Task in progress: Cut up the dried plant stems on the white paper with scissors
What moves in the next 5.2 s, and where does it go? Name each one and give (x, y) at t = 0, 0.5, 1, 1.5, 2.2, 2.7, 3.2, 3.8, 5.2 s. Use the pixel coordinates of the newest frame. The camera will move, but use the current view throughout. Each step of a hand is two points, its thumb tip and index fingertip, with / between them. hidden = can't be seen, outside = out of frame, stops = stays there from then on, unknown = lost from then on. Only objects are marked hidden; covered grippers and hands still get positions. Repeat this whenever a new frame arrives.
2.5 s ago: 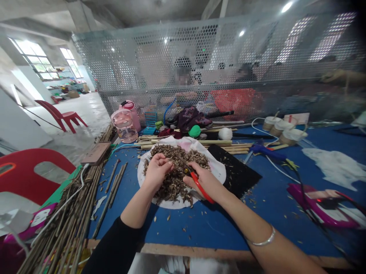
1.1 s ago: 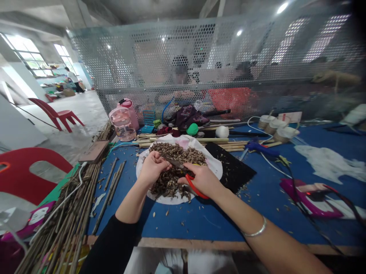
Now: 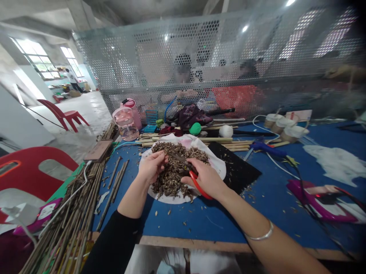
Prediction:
left hand: (168, 154)/(167, 153) (176, 161)/(174, 159) (173, 157)/(172, 162) (168, 159)/(165, 159) (169, 152)/(170, 153) (177, 158)/(179, 158) (176, 161)/(178, 162) (165, 160)/(163, 157) (177, 164)/(178, 163)
right hand: (182, 177)/(185, 162) (179, 178)/(184, 161) (181, 177)/(183, 165) (185, 170)/(189, 161) (183, 172)/(187, 162) (181, 178)/(185, 160) (181, 178)/(184, 164) (183, 174)/(187, 161) (180, 181)/(184, 162)

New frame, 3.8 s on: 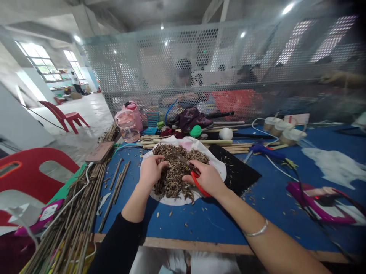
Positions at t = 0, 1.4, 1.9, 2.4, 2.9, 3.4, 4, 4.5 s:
handful of dried plant stems: (166, 162) (172, 164) (173, 165) (171, 164) (172, 162) (171, 162) (171, 164) (163, 160)
left hand: (166, 162)/(165, 159) (178, 165)/(179, 165) (179, 167)/(180, 166) (176, 165)/(178, 165) (175, 163)/(174, 169) (174, 164)/(177, 164) (173, 165)/(172, 172) (162, 160)/(164, 159)
right hand: (184, 175)/(187, 163) (181, 183)/(184, 163) (180, 184)/(183, 165) (181, 183)/(184, 164) (182, 179)/(184, 168) (182, 181)/(184, 164) (181, 180)/(182, 169) (189, 175)/(190, 164)

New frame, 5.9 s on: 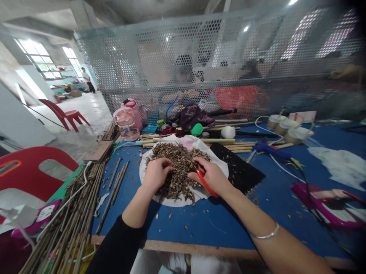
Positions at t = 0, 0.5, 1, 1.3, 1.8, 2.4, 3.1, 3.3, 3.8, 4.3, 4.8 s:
red and yellow handled scissors: (197, 167) (198, 165) (201, 162) (201, 162) (195, 170) (190, 171) (191, 174) (194, 170) (194, 169) (192, 172) (194, 165)
handful of dried plant stems: (171, 166) (171, 166) (184, 154) (180, 157) (172, 159) (166, 161) (168, 161) (171, 159) (171, 158) (173, 160) (174, 161)
left hand: (171, 168)/(172, 165) (170, 166)/(171, 163) (183, 159)/(189, 158) (180, 159)/(183, 158) (172, 159)/(170, 154) (174, 161)/(163, 152) (173, 160)/(165, 154) (170, 160)/(167, 154) (175, 161)/(169, 153) (177, 164)/(172, 154) (178, 164)/(173, 155)
right hand: (188, 174)/(191, 162) (190, 170)/(194, 159) (194, 167)/(197, 157) (193, 167)/(197, 156) (187, 176)/(190, 161) (181, 180)/(186, 164) (184, 176)/(187, 169) (187, 173)/(190, 163) (186, 174)/(191, 160) (185, 178)/(187, 164) (184, 171)/(188, 160)

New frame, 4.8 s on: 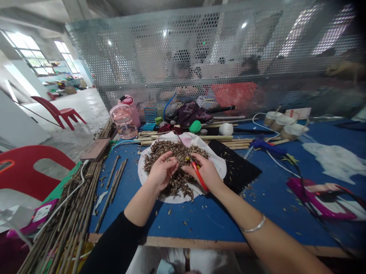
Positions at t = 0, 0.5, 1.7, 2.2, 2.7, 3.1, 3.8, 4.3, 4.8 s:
red and yellow handled scissors: (193, 162) (207, 157) (196, 163) (195, 165) (206, 156) (202, 157) (201, 158) (197, 161) (194, 166)
left hand: (177, 161)/(172, 153) (170, 159)/(174, 148) (177, 159)/(176, 157) (176, 157)/(176, 158) (183, 170)/(184, 165) (169, 159)/(173, 157) (176, 154)/(178, 150) (175, 157)/(177, 155) (174, 157)/(175, 153)
right hand: (183, 167)/(187, 157) (196, 158)/(200, 149) (190, 165)/(192, 155) (188, 166)/(190, 157) (197, 157)/(200, 150) (194, 159)/(197, 151) (194, 160)/(196, 152) (190, 164)/(193, 156) (186, 173)/(190, 158)

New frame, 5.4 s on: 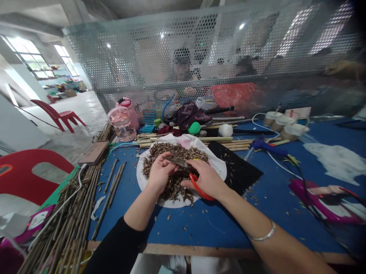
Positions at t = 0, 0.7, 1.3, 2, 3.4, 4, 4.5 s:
red and yellow handled scissors: (190, 171) (191, 171) (197, 167) (195, 168) (197, 162) stops
handful of dried plant stems: (171, 161) (169, 163) (167, 150) (174, 162) (187, 164) (188, 167) (187, 167)
left hand: (177, 164)/(171, 154) (173, 163)/(169, 160) (174, 154)/(174, 155) (176, 158)/(177, 163) (188, 167)/(178, 155) (186, 168)/(188, 166) (187, 167)/(188, 169)
right hand: (182, 181)/(185, 163) (185, 178)/(188, 171) (190, 170)/(192, 161) (186, 171)/(189, 162) (186, 172)/(188, 159) (188, 168)/(191, 157) (187, 169)/(188, 159)

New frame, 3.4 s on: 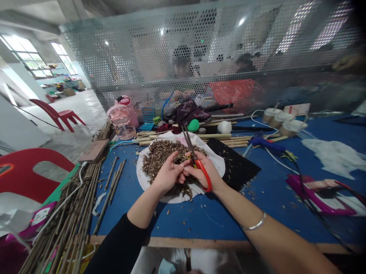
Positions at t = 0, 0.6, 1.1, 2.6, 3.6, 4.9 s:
red and yellow handled scissors: (195, 158) (199, 158) (198, 158) (188, 169) stops
handful of dried plant stems: (185, 161) (186, 163) (186, 164) (174, 159) (172, 159) (170, 159)
left hand: (187, 164)/(177, 152) (185, 164)/(187, 162) (186, 163)/(186, 165) (173, 157)/(174, 157) (169, 157)/(172, 154) (177, 158)/(178, 160)
right hand: (185, 168)/(187, 156) (186, 164)/(190, 153) (186, 165)/(187, 156) (179, 174)/(182, 165) (182, 170)/(184, 160) (179, 177)/(183, 160)

